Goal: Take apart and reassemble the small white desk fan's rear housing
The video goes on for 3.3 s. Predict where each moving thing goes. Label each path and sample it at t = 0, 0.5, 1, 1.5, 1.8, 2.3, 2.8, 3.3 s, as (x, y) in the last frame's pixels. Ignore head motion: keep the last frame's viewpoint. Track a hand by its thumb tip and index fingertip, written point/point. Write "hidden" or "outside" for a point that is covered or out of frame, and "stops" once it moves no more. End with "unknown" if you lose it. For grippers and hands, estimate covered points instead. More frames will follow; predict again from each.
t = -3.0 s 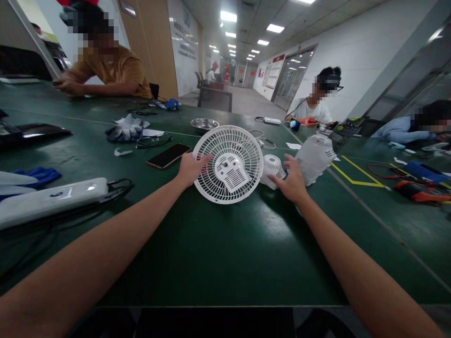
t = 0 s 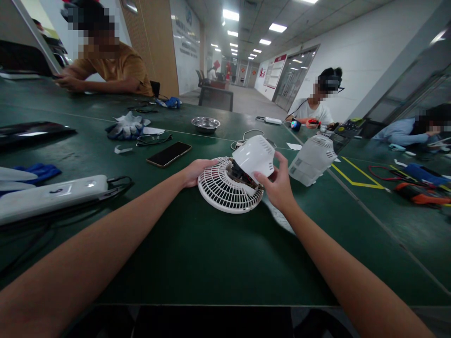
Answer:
white round fan grille with motor: (230, 185) (231, 186) (230, 192) (230, 193) (230, 192) (231, 192) (238, 191) (238, 191)
small white vented motor cover: (255, 159) (246, 166) (247, 169) stops
left hand: (218, 162)/(223, 163) (221, 164)/(222, 153) (236, 184)/(231, 171) (235, 185)/(236, 167) (235, 185)/(237, 168) (235, 188)/(237, 166) (241, 197)/(240, 145) (240, 196)/(242, 152)
right hand: (255, 173)/(271, 152) (247, 182)/(259, 154) (251, 185)/(258, 152) (248, 185)/(254, 152) (247, 186)/(255, 153) (245, 189)/(255, 151) (251, 194)/(254, 155) (252, 196)/(252, 157)

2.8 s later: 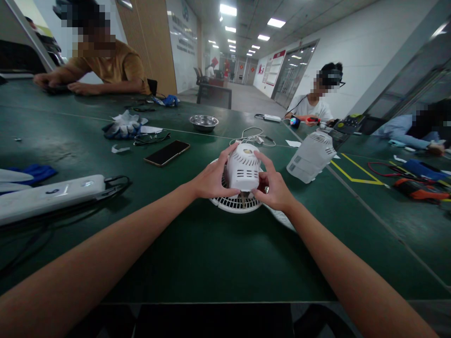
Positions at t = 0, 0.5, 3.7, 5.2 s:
white round fan grille with motor: (236, 189) (236, 189) (233, 163) (231, 163)
small white vented motor cover: (244, 168) (243, 168) (286, 161) (283, 169)
tall white plastic fan housing: (311, 157) (311, 157) (311, 157) (324, 141)
left hand: (239, 195)/(238, 143) (239, 194)/(240, 149) (219, 155)/(215, 159) (216, 157)/(213, 158)
right hand: (250, 192)/(252, 153) (250, 193)/(250, 154) (280, 169)/(298, 153) (305, 158)/(330, 154)

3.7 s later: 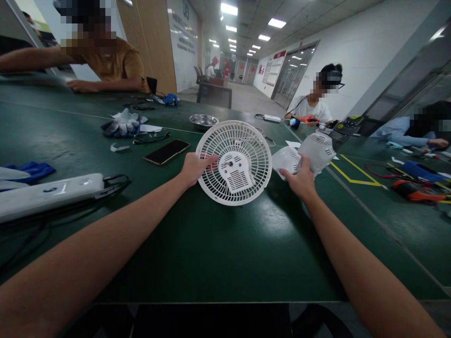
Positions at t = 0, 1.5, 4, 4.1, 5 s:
small white vented motor cover: (286, 161) (283, 170) (327, 143) (328, 143) (332, 142)
tall white plastic fan housing: (316, 153) (325, 143) (309, 163) stops
right hand: (280, 169)/(298, 154) (305, 159)/(330, 155) (323, 156)/(349, 144) (324, 156)/(351, 144) (320, 160)/(349, 145)

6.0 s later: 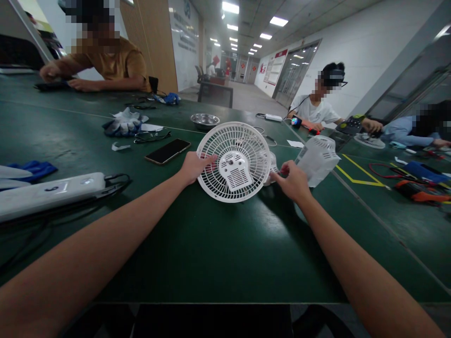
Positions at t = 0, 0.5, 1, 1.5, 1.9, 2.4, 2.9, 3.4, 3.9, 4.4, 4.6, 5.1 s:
white round fan grille with motor: (233, 161) (233, 162) (234, 162) (233, 162) (233, 162) (232, 175) (227, 182) (230, 184) (232, 187) stops
small white vented motor cover: (272, 169) (274, 169) (274, 169) (274, 169) (274, 169) (274, 169) (266, 165) (272, 159) (247, 161) (251, 164) stops
left hand: (217, 157)/(215, 158) (217, 157)/(215, 158) (217, 157)/(215, 158) (213, 151)/(214, 160) (210, 145)/(211, 157) (206, 140)/(218, 154) (215, 159)/(218, 160) (217, 159)/(220, 161) (223, 166)/(229, 160) (224, 166)/(236, 157) (228, 168)/(235, 163) (238, 180)/(237, 167)
right hand: (271, 171)/(283, 169) (302, 168)/(330, 159) (295, 162)/(311, 150) (266, 169)/(276, 154) (248, 173)/(233, 179) (257, 173)/(263, 157) (262, 172)/(266, 156) (273, 166)/(284, 157) (254, 179)/(262, 153) (255, 182)/(262, 153) (254, 184)/(260, 155) (251, 183)/(257, 156)

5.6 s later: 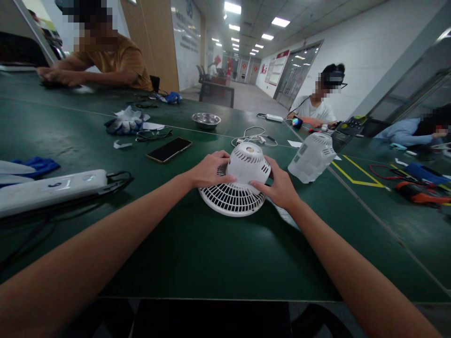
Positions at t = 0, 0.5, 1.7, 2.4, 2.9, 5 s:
white round fan grille with motor: (232, 189) (236, 188) (237, 188) (237, 188) (237, 188) (239, 164)
small white vented motor cover: (249, 166) (247, 167) (246, 168) (246, 168) (245, 169) (286, 157)
left hand: (237, 181)/(237, 168) (241, 188)/(243, 143) (238, 191)/(244, 149) (237, 194)/(246, 149) (235, 199)/(244, 149) (223, 154)/(218, 157)
right hand: (250, 182)/(256, 155) (248, 189)/(257, 152) (251, 194)/(253, 153) (252, 193)/(253, 156) (250, 195)/(250, 156) (276, 169)/(291, 150)

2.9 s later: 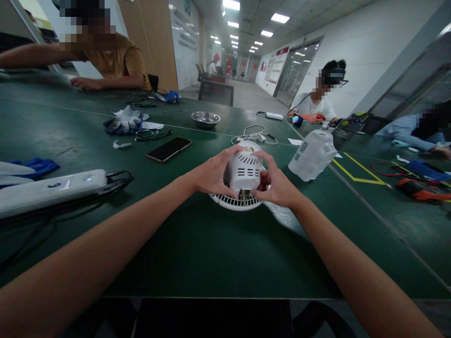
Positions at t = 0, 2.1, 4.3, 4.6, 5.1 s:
white round fan grille with motor: (237, 187) (239, 162) (233, 158) stops
small white vented motor cover: (245, 167) (286, 156) (329, 138) stops
left hand: (236, 198)/(244, 147) (223, 153)/(218, 155) (216, 152)/(213, 154) stops
right hand: (250, 193)/(250, 155) (276, 168)/(292, 148) (311, 158)/(336, 150) (320, 151)/(341, 144) (318, 153)/(342, 143)

